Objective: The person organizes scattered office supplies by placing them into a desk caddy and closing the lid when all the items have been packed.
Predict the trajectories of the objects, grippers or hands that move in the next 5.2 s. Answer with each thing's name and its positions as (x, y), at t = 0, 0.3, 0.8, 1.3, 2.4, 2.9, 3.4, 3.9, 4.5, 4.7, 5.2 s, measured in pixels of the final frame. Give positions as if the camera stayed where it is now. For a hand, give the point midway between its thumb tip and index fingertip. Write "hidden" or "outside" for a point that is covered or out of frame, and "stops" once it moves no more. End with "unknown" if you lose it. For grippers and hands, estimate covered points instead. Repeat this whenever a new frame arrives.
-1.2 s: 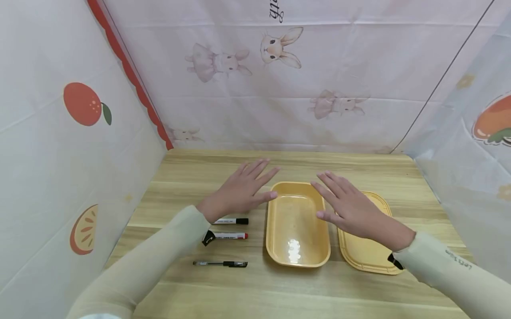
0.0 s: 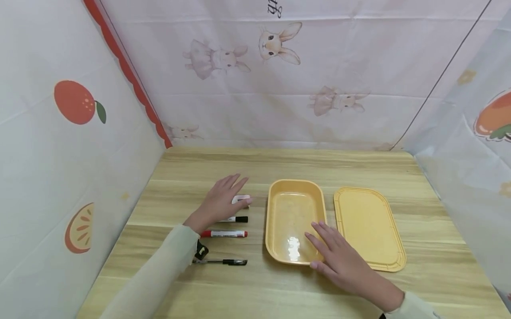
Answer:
small white staple box: hidden hidden (220, 200) (219, 200) (227, 191) (255, 185) (279, 190) (291, 195) stops
left hand: (246, 188) (237, 191) (228, 198) (219, 200) (222, 193) (250, 188) (273, 191) (286, 195) (283, 197) stops

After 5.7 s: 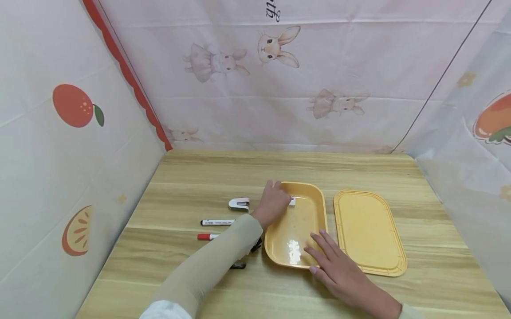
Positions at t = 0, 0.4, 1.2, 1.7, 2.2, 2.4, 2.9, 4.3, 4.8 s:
left hand: (280, 202) (279, 204) (288, 190) (279, 194) (253, 189) (245, 191) (233, 198) (235, 205) (233, 204)

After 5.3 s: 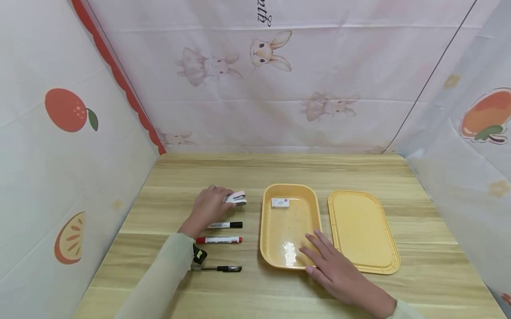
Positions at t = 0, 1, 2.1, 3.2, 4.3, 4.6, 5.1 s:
white mini stapler: (236, 198) (266, 192) (292, 200) (300, 200) (303, 203) (304, 207) (303, 207)
left hand: (231, 200) (261, 193) (287, 200) (295, 201) (295, 205) (294, 211) (292, 210)

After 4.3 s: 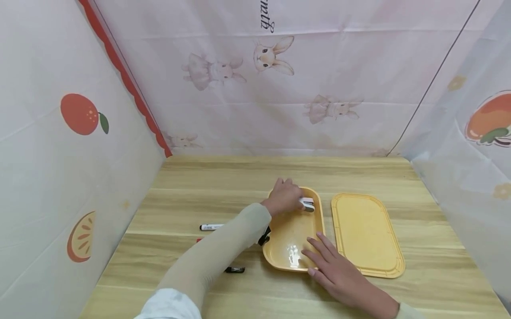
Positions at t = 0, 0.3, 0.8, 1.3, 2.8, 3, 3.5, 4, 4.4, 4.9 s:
left hand: (298, 207) (297, 212) (296, 212) (295, 209) (300, 205) (292, 205) (279, 204) (267, 206) (256, 208) (243, 211)

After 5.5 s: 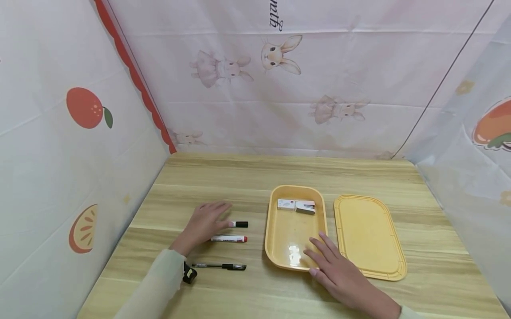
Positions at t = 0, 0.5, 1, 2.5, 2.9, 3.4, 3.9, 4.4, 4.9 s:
white marker with black cap: (233, 224) (233, 224) (222, 224) (231, 216) (240, 209) (258, 206) (271, 206) (278, 207) (288, 208)
left hand: (229, 214) (217, 220) (209, 224) (210, 219) (218, 214) (237, 210) (249, 209) (257, 208) (267, 208)

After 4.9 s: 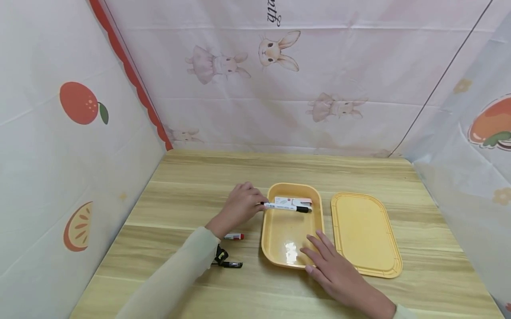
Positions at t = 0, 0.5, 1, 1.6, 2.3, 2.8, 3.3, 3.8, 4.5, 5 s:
left hand: (264, 206) (272, 207) (275, 210) (272, 211) (273, 208) (281, 206) (280, 206) (267, 210) (249, 212) (235, 213)

